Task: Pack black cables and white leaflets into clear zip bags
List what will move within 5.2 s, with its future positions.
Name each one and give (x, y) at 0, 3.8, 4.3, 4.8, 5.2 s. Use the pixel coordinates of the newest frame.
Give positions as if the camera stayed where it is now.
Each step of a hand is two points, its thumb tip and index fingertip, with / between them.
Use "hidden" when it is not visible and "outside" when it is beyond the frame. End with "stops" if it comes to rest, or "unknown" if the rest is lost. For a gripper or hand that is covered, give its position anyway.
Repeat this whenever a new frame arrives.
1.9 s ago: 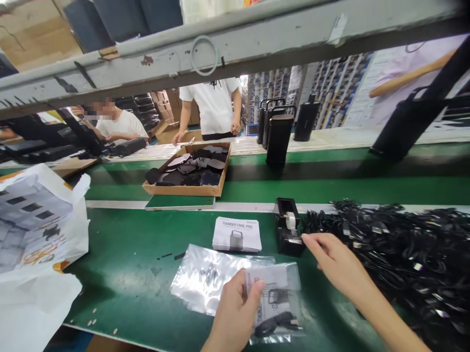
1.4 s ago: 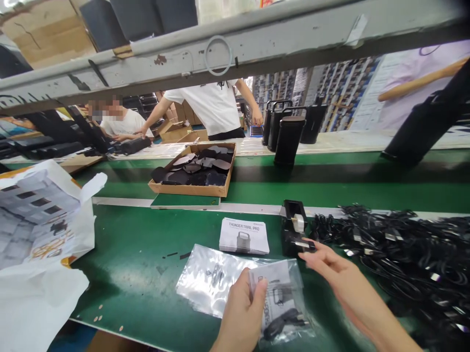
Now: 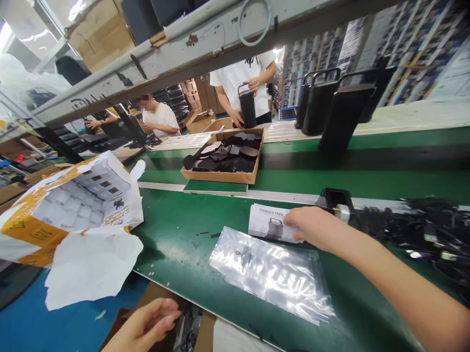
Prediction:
white leaflet: (275, 223) (353, 307) (352, 326) (313, 288) (288, 269)
clear zip bag: (268, 274) (267, 270) (271, 270) (275, 268) (278, 270)
right hand: (300, 233)/(291, 231) (378, 317)/(374, 320) (373, 325)/(369, 330) (329, 285)/(335, 300) (330, 272)/(336, 290)

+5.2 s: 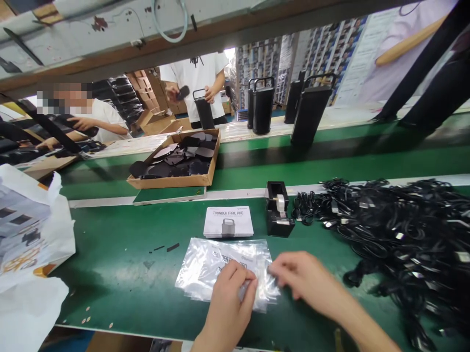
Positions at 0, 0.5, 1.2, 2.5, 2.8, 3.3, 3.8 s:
white leaflet: (235, 268) (230, 265) (227, 268) (236, 276) (239, 275) (245, 277) (241, 269)
clear zip bag: (229, 271) (228, 271) (228, 272) (241, 275) (239, 274) (245, 275) (241, 273)
coiled black cable: hidden (302, 205) (269, 293) (231, 294) (232, 296) (243, 293) (240, 294)
left hand: (250, 279)/(257, 285) (251, 282)/(258, 286) (246, 278)/(249, 285) (228, 265)/(235, 273) (224, 256)/(227, 259) (237, 253)/(235, 266) (230, 249)/(232, 257)
right hand: (271, 259)/(276, 274) (301, 206)/(310, 218) (281, 287)/(275, 296) (286, 276)/(274, 226) (257, 255)/(251, 256) (271, 254)/(257, 266) (284, 217)/(283, 214)

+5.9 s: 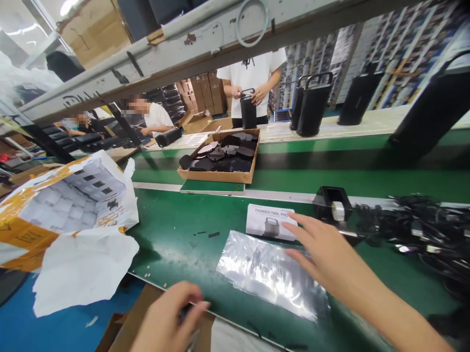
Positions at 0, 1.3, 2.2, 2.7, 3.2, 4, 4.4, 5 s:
white leaflet: (271, 222) hidden hidden hidden (335, 305) (272, 265) (267, 269) (268, 270)
clear zip bag: (270, 276) (263, 267) (267, 268) (265, 265) (264, 262) (272, 267) (273, 272) (274, 275)
coiled black cable: hidden hidden hidden hidden hidden (436, 307) (340, 287) (343, 301)
left hand: (207, 308)/(210, 300) (297, 279)/(285, 272) (287, 276)/(296, 289) (287, 281)/(292, 278) (291, 286)/(298, 290) (305, 287)/(311, 298) (301, 284)/(309, 294) (311, 287)/(308, 285)

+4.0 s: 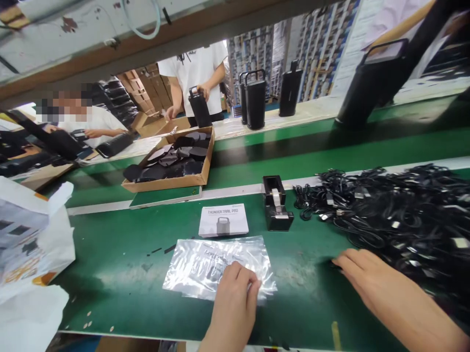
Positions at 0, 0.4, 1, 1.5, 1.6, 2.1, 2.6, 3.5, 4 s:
white leaflet: (222, 269) (217, 275) (217, 277) (218, 281) (219, 281) (223, 302) (192, 278) (227, 263) (232, 261)
clear zip bag: (222, 271) (223, 276) (223, 279) (223, 284) (225, 284) (228, 301) (195, 268) (228, 263) (233, 263)
coiled black cable: (339, 263) (276, 272) (282, 281) (272, 278) (274, 279) (236, 292) (196, 290) (222, 280) (228, 277)
left hand: (252, 280)/(258, 289) (248, 279)/(255, 286) (256, 279)/(254, 277) (247, 278)/(254, 285) (245, 277)/(251, 284) (244, 275)/(250, 284) (183, 289)/(198, 223) (213, 246)/(217, 243) (210, 245)/(213, 236)
right hand: (355, 269)/(336, 271) (277, 270)/(282, 276) (288, 283)/(284, 290) (281, 280)/(282, 295) (281, 281)/(279, 295) (253, 274)/(245, 298) (189, 268)/(202, 285) (245, 239)/(244, 245) (258, 237)/(246, 246)

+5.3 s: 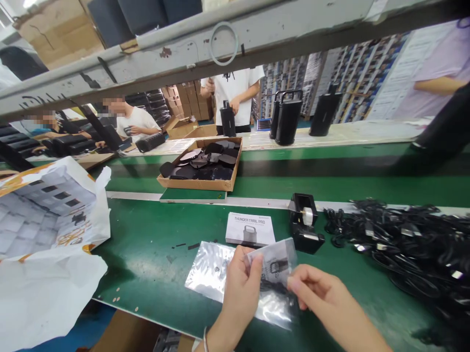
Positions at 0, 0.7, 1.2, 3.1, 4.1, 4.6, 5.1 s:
white leaflet: (250, 230) (250, 230) (249, 230) (312, 302) (295, 302) (285, 302) (302, 296)
clear zip bag: (224, 279) (224, 279) (224, 279) (245, 287) (247, 279) stops
right hand: (288, 272)/(295, 292) (267, 250)/(258, 238) (256, 240)/(255, 234) (326, 302)/(324, 306) unknown

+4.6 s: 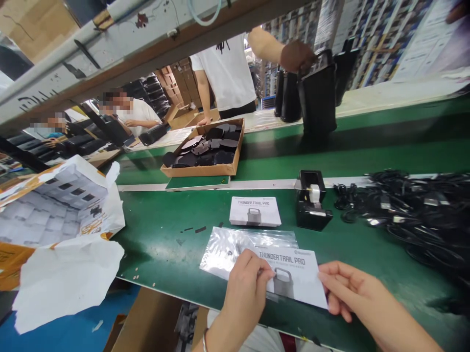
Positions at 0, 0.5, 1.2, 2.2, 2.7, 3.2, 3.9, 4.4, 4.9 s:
white leaflet: (288, 275) (306, 269) (301, 273) (307, 264) (311, 259) (313, 259) (324, 275) (323, 275) hidden
left hand: (263, 268)/(271, 275) (280, 280)/(269, 244) (279, 278)/(272, 274) (276, 284)/(274, 254) (282, 292)/(271, 250) (283, 300)/(264, 247) (298, 303)/(284, 258) (303, 310)/(290, 260) (302, 312)/(288, 259)
right hand: (315, 271)/(318, 279) (331, 267)/(333, 274) (328, 276)/(333, 281) (335, 265)/(343, 275) (313, 267)/(311, 265) (275, 274)/(277, 287) (340, 269)/(348, 269) (340, 266)/(349, 268) unknown

